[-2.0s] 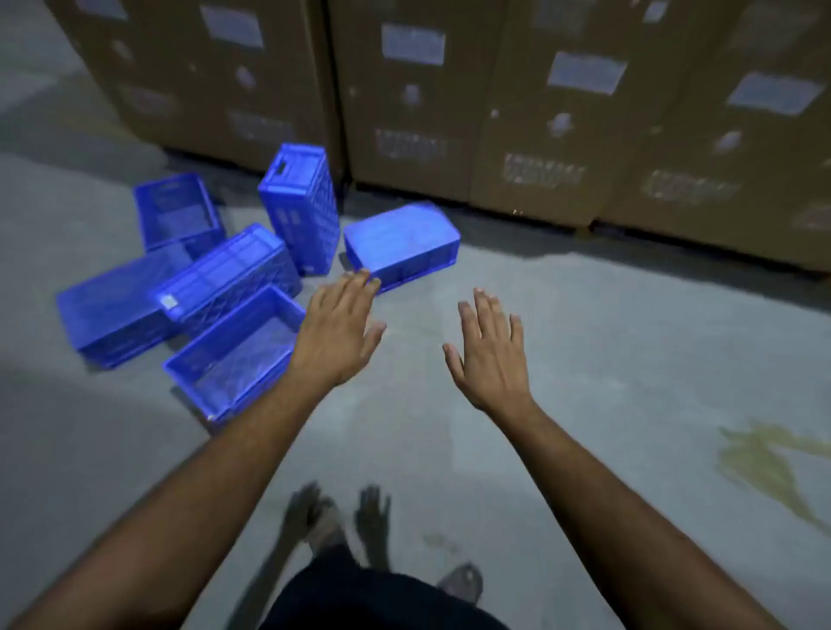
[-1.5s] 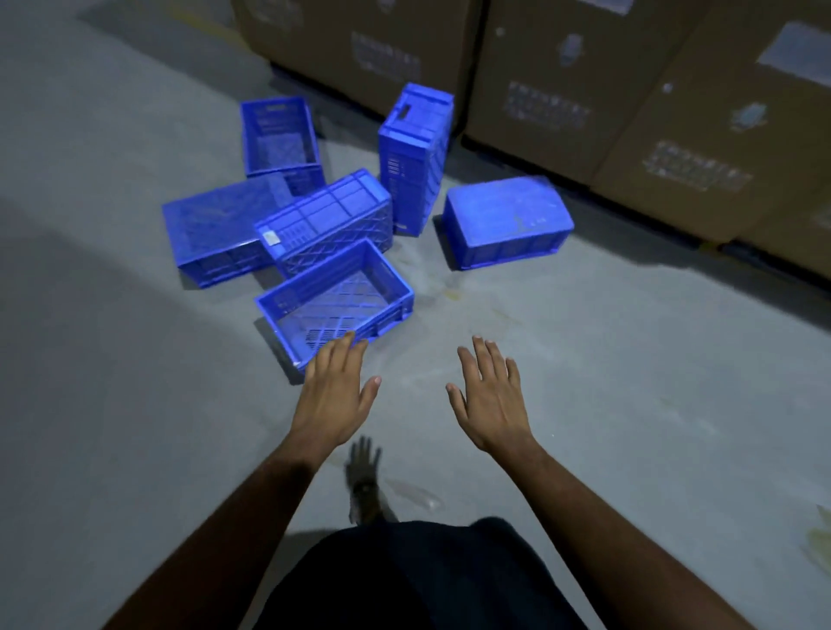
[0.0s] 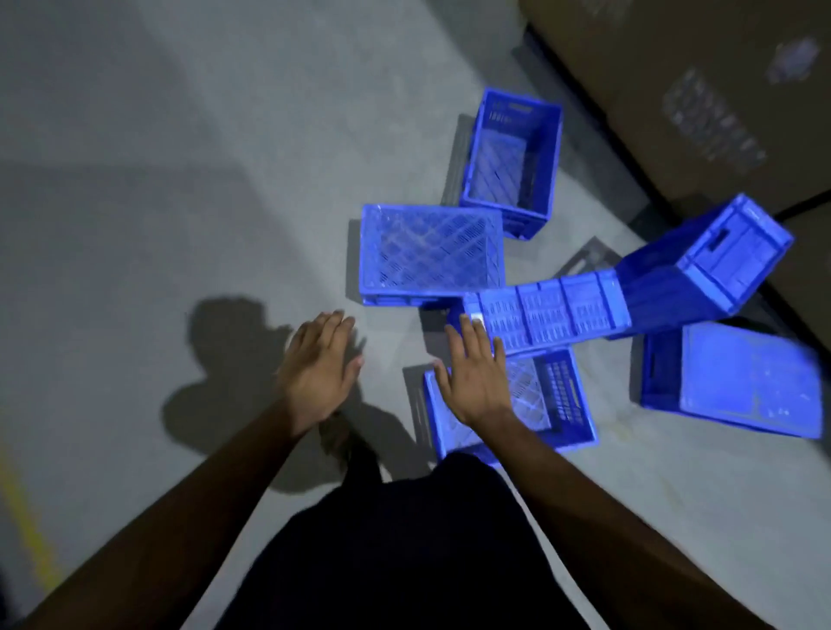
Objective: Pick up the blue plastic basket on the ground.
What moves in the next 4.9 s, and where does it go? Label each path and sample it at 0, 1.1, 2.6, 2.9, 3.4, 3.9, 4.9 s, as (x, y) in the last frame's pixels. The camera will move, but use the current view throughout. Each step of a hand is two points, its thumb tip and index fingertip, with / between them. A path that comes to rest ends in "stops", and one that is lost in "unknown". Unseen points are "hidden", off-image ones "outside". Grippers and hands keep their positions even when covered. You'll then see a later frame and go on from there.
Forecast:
blue plastic basket: (512, 162) (512, 162) (518, 153) (516, 155) (524, 130) (550, 18) (229, 52)
left hand: (358, 358)/(347, 324) outside (530, 113)/(533, 108) (537, 109)/(531, 105) (558, 75)/(543, 80) outside (400, 43)/(384, 26)
right hand: (441, 364)/(454, 334) (407, 50)/(434, 69) (515, 181)/(517, 211) (525, 195)/(515, 207) (545, 172)/(519, 185) (565, 70)/(533, 75) outside/(15, 47)

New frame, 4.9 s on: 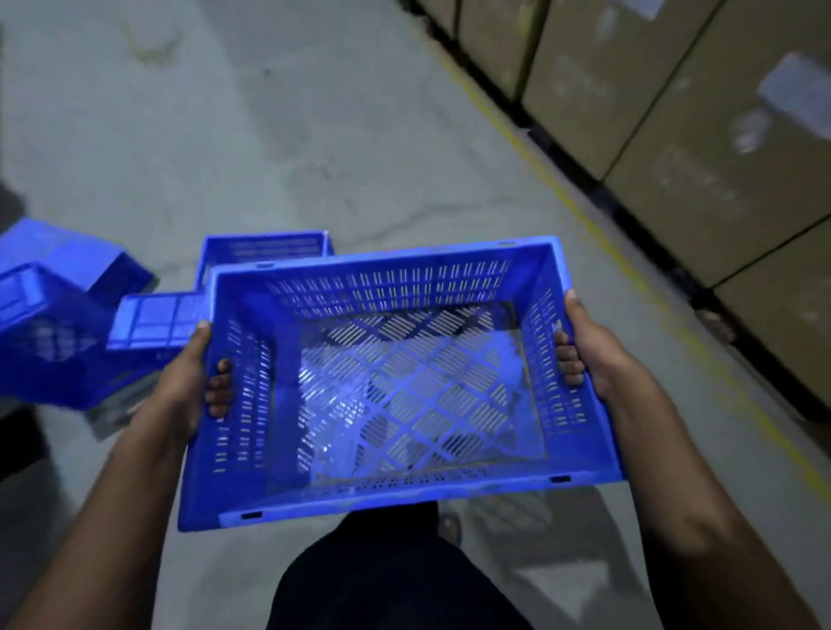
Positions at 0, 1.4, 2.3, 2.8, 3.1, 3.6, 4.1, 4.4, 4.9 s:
blue plastic basket: (396, 383) outside outside outside outside outside outside (15, 68) (14, 76)
left hand: (211, 320)/(220, 369) outside outside outside outside outside outside (5, 92)/(16, 100) outside
right hand: (565, 291)/(565, 338) outside outside outside outside outside outside (0, 45)/(11, 50) outside

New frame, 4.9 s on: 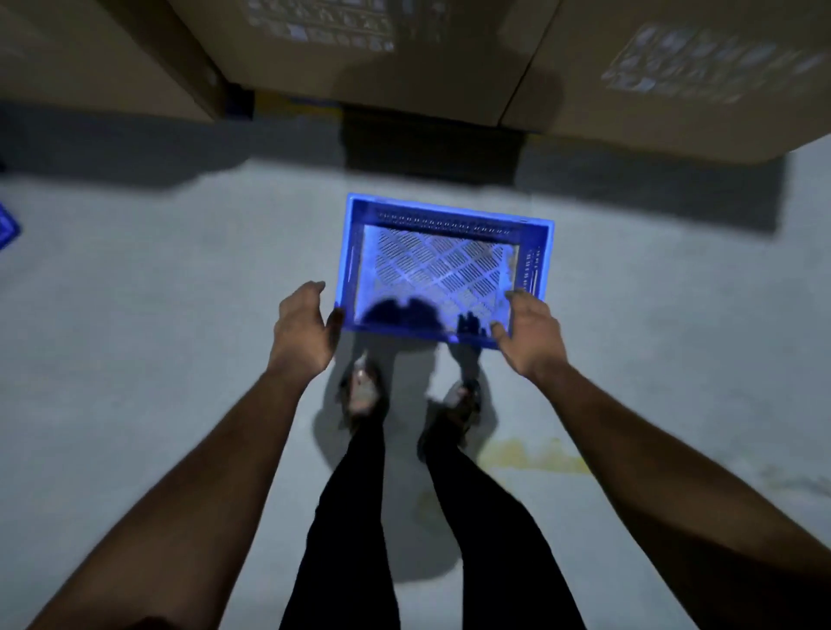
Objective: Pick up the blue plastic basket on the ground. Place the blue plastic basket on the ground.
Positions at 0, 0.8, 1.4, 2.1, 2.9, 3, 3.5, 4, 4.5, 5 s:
left hand: (338, 312)/(318, 295) outside outside outside outside outside outside outside outside outside
right hand: (493, 326)/(511, 301) outside outside outside outside outside outside outside outside outside

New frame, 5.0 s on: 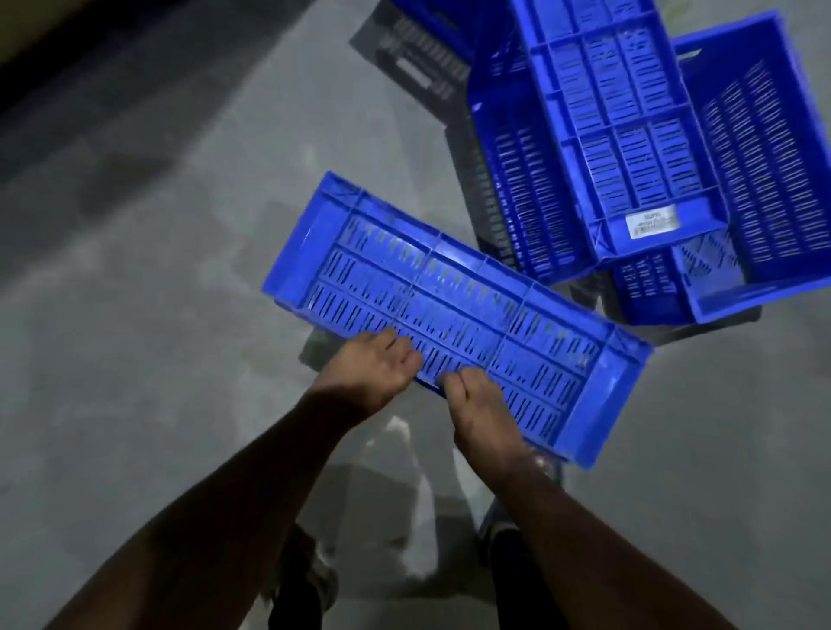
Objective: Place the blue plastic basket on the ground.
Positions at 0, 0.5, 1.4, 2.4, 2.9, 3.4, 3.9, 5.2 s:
blue plastic basket: (457, 318) (455, 324) (397, 463) (386, 505) outside hidden hidden hidden
left hand: (392, 367)/(395, 368) (429, 327)/(447, 227) (317, 542)/(327, 535) (234, 400)/(259, 436) outside unknown
right hand: (466, 410)/(447, 392) (465, 320)/(499, 260) (393, 565)/(398, 569) (539, 532)/(517, 535) unknown

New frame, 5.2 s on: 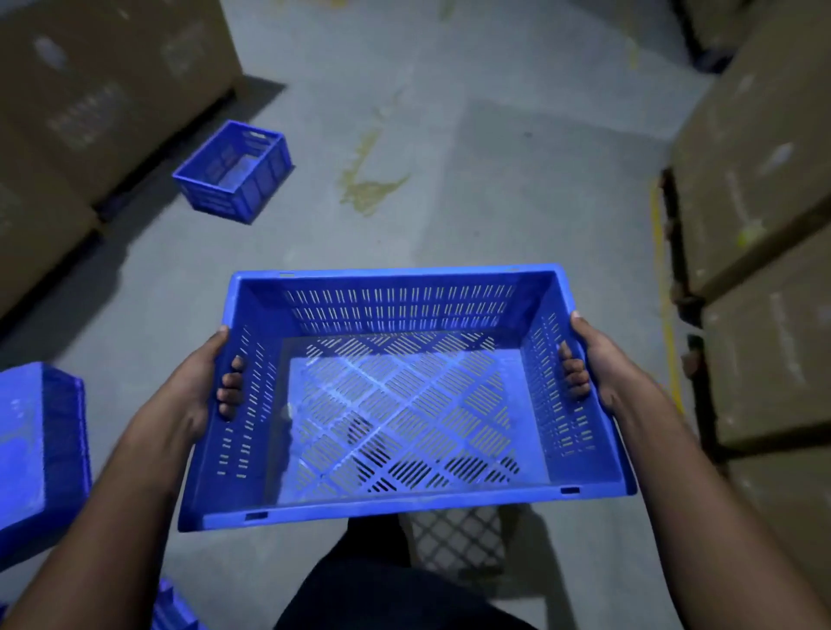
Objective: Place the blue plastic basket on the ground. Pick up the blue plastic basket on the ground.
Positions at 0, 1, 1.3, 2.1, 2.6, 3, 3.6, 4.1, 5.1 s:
blue plastic basket: (405, 396) (289, 140) (265, 123) (231, 154) (234, 177) (223, 170) (211, 161) stops
left hand: (233, 327)/(236, 366) (155, 32)/(166, 49) (137, 37)/(151, 46) (153, 119)/(165, 118) (173, 146)/(176, 151) (212, 158)/(186, 153) (235, 144)/(209, 143) (225, 148)/(206, 145) (218, 150)/(203, 145)
right hand: (569, 311)/(569, 354) (336, 11)/(343, 30) outside/(294, 10) (218, 56)/(227, 70) (231, 94)/(238, 101) (255, 108)/(248, 94) (263, 119)/(260, 120) (263, 117)/(264, 116) (258, 106)/(259, 112)

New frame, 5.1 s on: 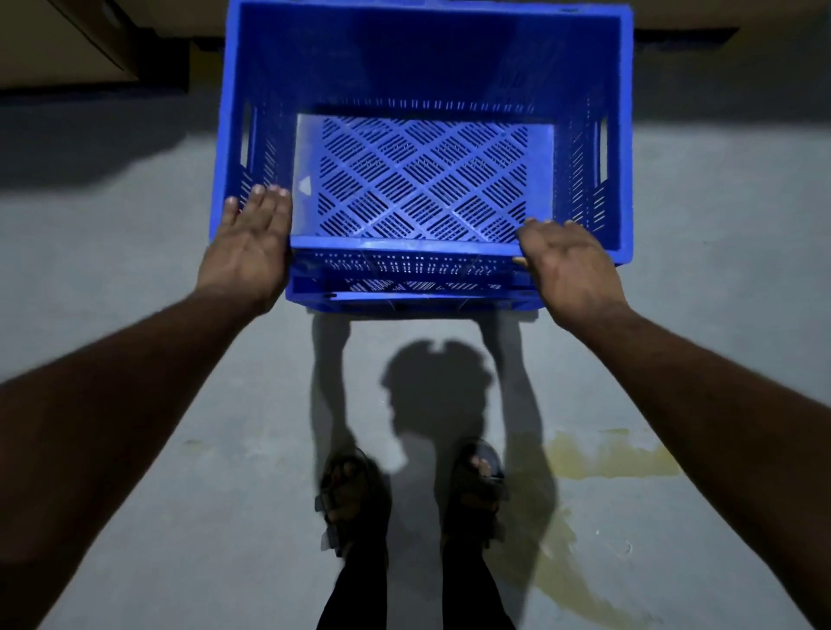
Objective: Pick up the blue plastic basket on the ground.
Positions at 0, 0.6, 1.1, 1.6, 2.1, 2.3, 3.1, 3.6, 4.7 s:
blue plastic basket: (423, 143) (427, 159) (433, 162) (432, 163) (413, 153) (413, 153) (413, 153) hidden hidden
left hand: (281, 243)/(275, 189) (303, 269)/(291, 216) (296, 278)/(296, 227) (303, 273)/(298, 219) (311, 328)/(274, 272) (195, 469)/(141, 358) unknown
right hand: (539, 248)/(538, 246) (545, 256)/(547, 238) (551, 265)/(552, 250) (535, 276)/(544, 241) (510, 306)/(526, 264) (438, 417)/(459, 330) unknown

